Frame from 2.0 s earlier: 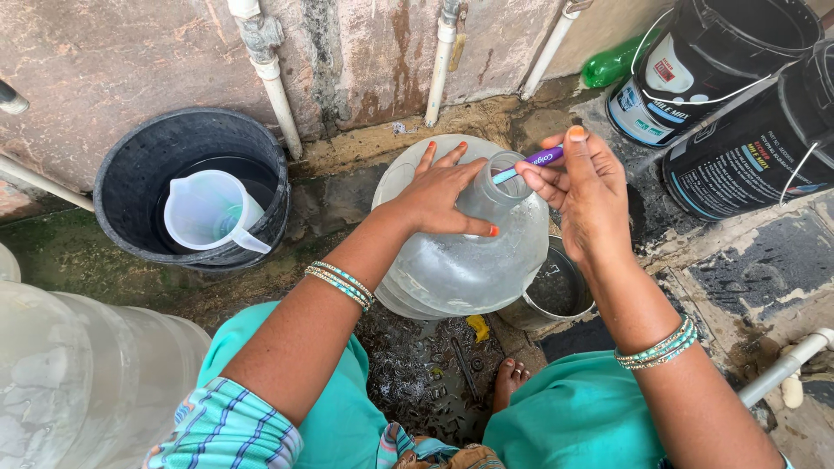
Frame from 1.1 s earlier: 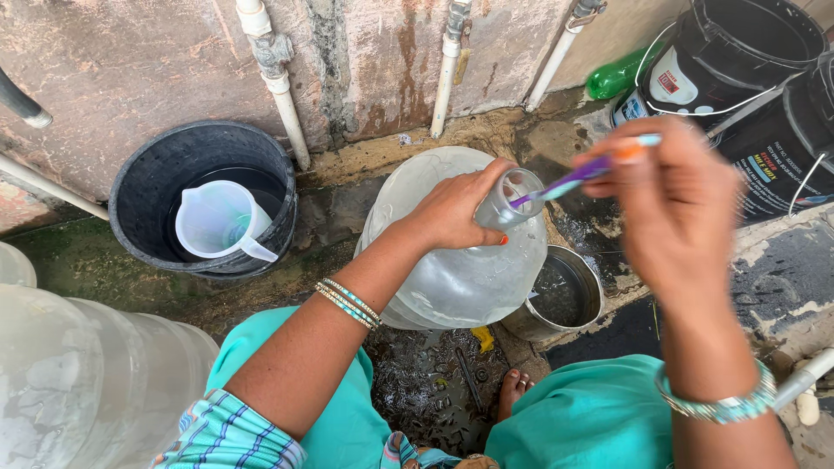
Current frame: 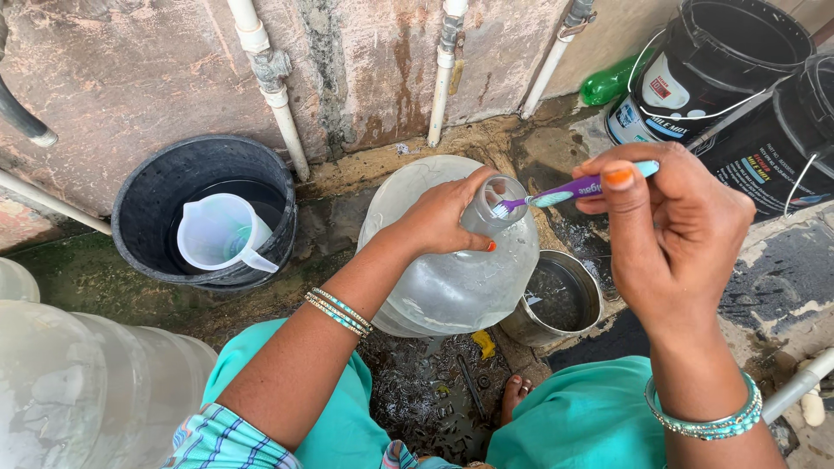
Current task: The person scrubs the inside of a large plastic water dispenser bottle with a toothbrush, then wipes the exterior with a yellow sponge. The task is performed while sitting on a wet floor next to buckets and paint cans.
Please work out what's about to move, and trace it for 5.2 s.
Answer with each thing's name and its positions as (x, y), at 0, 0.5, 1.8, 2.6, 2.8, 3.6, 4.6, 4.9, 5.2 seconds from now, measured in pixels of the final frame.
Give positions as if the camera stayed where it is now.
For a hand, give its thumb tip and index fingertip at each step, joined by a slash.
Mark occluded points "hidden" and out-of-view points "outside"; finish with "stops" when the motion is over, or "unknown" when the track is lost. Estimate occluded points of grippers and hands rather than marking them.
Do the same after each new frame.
purple toothbrush: (563, 194) (567, 188) (497, 226) (509, 211) (504, 217) (501, 219) (488, 222) (558, 226) (494, 220)
left hand: (489, 252)/(497, 172) (492, 259)/(500, 177) (463, 269)/(491, 213) (509, 252)/(501, 184) (497, 258)/(504, 195) (471, 264)/(500, 199) (466, 257)/(495, 195) (470, 259)/(498, 201) (479, 264)/(488, 190)
right hand: (613, 163)/(590, 173) (631, 155)/(609, 164) (511, 178)/(506, 196) (520, 175)/(514, 194) (515, 178)/(507, 198) (524, 170)/(510, 191) (492, 187)/(488, 201) (612, 188)/(584, 208) (502, 185)/(498, 202)

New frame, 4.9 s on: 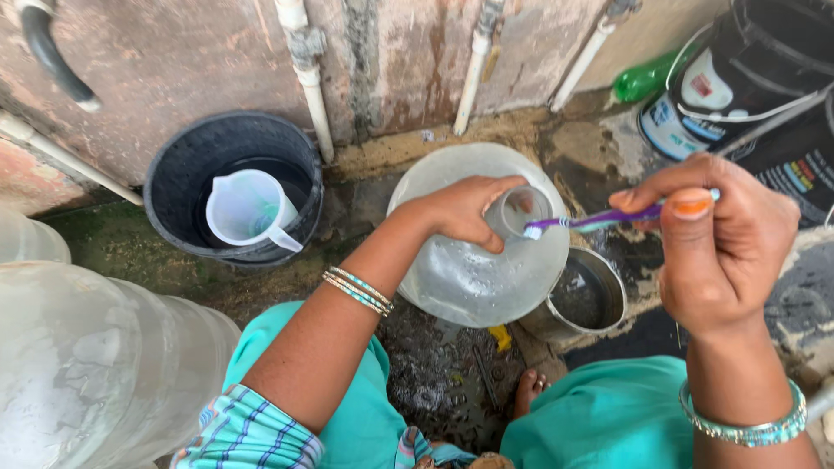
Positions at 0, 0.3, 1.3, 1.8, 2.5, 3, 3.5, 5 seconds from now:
purple toothbrush: (602, 219) (527, 210) (599, 219) (530, 243) (520, 206) (573, 232) (532, 199) (524, 206)
large translucent water dispenser bottle: (477, 237) (472, 233) (492, 240) (491, 249) (483, 232) (498, 250) (494, 228) (495, 230)
left hand: (495, 250)/(527, 193) (505, 255)/(518, 180) (496, 261)/(544, 190) (495, 282)/(525, 241) (493, 247)/(528, 181) (500, 279)/(548, 227) (536, 254)/(519, 149) (535, 251)/(521, 170)
right hand: (668, 182)/(630, 203) (540, 175)/(532, 192) (666, 180)/(629, 205) (523, 220)/(532, 218) (562, 169)/(539, 180) (599, 198)/(579, 215) (537, 180)/(536, 183) (526, 184)/(524, 180)

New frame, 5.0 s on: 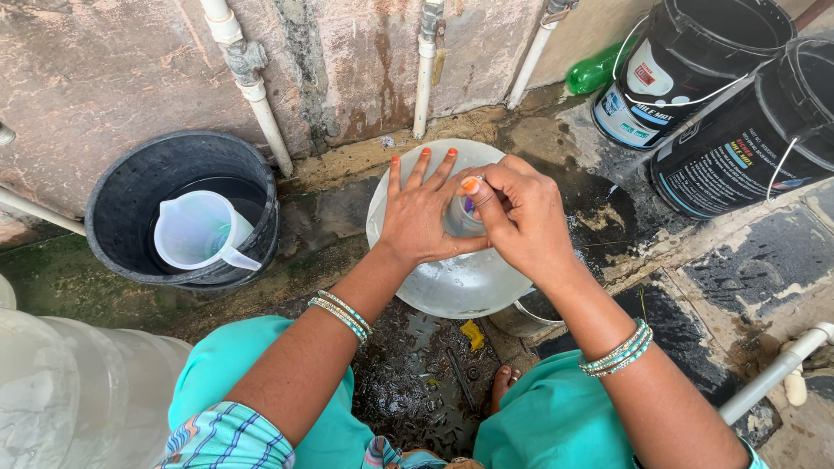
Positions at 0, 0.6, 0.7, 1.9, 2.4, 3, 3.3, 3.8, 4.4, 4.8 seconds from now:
purple toothbrush: (469, 206) (465, 207) (470, 206) (499, 190) (534, 176) (492, 191) (515, 185) (553, 187) (518, 196) (541, 181)
left hand: (492, 248)/(472, 170) (452, 297)/(464, 171) (449, 300)/(464, 171) (459, 259)/(467, 172) (428, 297)/(464, 172) (469, 261)/(468, 176) (439, 292)/(469, 177) (439, 292)/(466, 175) (440, 288)/(464, 174) (453, 289)/(459, 173)
right hand: (469, 184)/(468, 181) (467, 181)/(466, 189) (470, 177)/(472, 185) (532, 138)/(519, 162) (612, 117)/(580, 141) (514, 130)/(509, 156) (563, 124)/(548, 153) (626, 131)/(596, 167) (560, 145)/(545, 174) (596, 132)/(571, 164)

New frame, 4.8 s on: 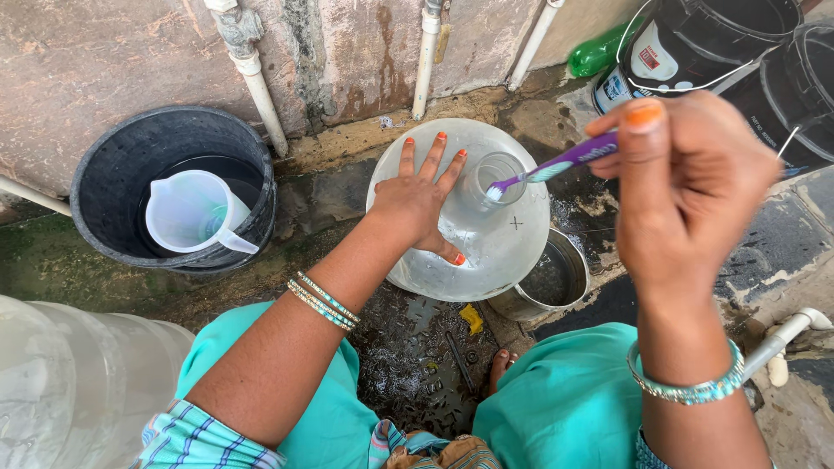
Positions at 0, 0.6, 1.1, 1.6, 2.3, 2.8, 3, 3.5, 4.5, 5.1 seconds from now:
purple toothbrush: (560, 164) (548, 161) (537, 161) (547, 154) (512, 162) (496, 177) (563, 156) (490, 171) (505, 181) (484, 159)
left hand: (455, 274)/(462, 155) (470, 268)/(444, 153) (477, 272)/(448, 157) (482, 274)/(449, 161) (473, 269)/(439, 155) (477, 275)/(443, 158) (475, 276)/(444, 158) (462, 236)/(444, 151) (450, 290)/(456, 166) (442, 271)/(437, 149)
right hand: (624, 112)/(591, 147) (615, 119)/(594, 149) (598, 110)/(587, 154) (617, 103)/(604, 143) (563, 104)/(542, 116) (509, 126)/(507, 144) (639, 87)/(598, 119) (516, 126)/(503, 150) (508, 143)/(508, 153) (529, 107)/(507, 125)

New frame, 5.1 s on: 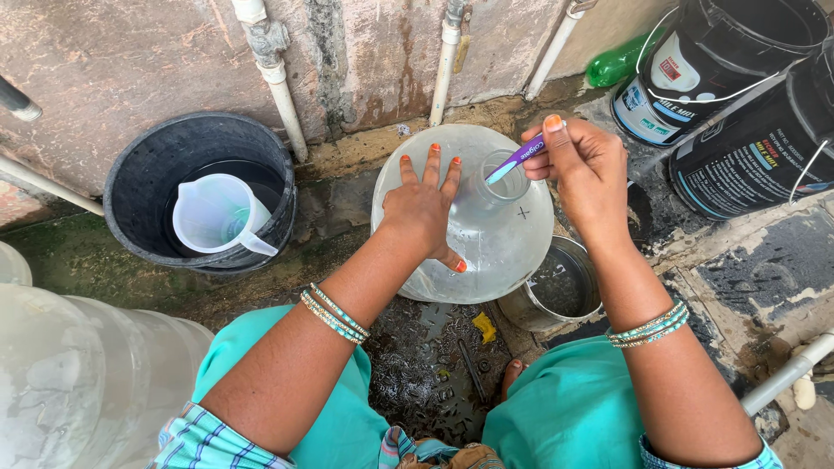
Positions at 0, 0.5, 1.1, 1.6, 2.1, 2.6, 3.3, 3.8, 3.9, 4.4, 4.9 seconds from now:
purple toothbrush: (503, 169) (506, 186) (507, 181) (498, 194) (551, 175) (512, 189) (571, 178) (505, 195) (503, 194) (502, 192) (506, 186)
left hand: (457, 279)/(455, 158) (451, 282)/(463, 164) (515, 228)/(494, 153) (481, 240)/(501, 166) (467, 240)/(492, 157) (461, 255)/(488, 167) (491, 252)/(498, 165) (478, 263)/(497, 164) (484, 255)/(493, 164) (503, 244)/(489, 160) (503, 273)/(487, 143)
right hand: (550, 120)/(527, 137) (532, 129)/(518, 158) (522, 135)/(515, 155) (512, 154)/(507, 169) (626, 118)/(599, 150) (539, 132)/(529, 156) (642, 124)/(609, 149) (512, 155)/(510, 168) (509, 157)/(507, 170) (508, 154)/(506, 167) (516, 147)/(511, 163)

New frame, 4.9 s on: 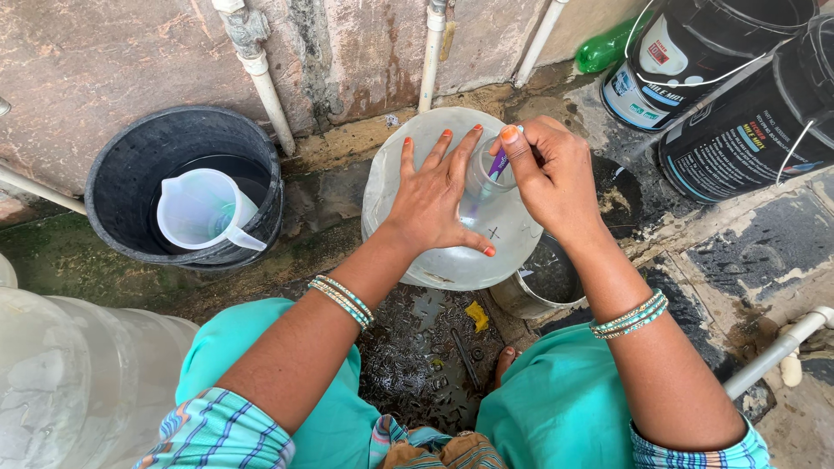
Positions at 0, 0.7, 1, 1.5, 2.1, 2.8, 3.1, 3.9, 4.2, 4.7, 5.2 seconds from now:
left hand: (493, 260)/(474, 130) (438, 262)/(477, 144) (453, 255)/(469, 145) (461, 246)/(463, 146) (476, 243)/(474, 148) (500, 234)/(470, 146) (504, 248)/(473, 144) (505, 230)/(472, 136) (503, 235)/(479, 134) (498, 259)/(483, 132) (493, 256)/(489, 143)
right hand: (503, 131)/(499, 148) (498, 136)/(495, 154) (495, 132)/(491, 151) (486, 143)/(483, 158) (495, 143)/(495, 154) (497, 141)/(496, 154) (497, 141)/(496, 153) (500, 137)/(502, 151) stops

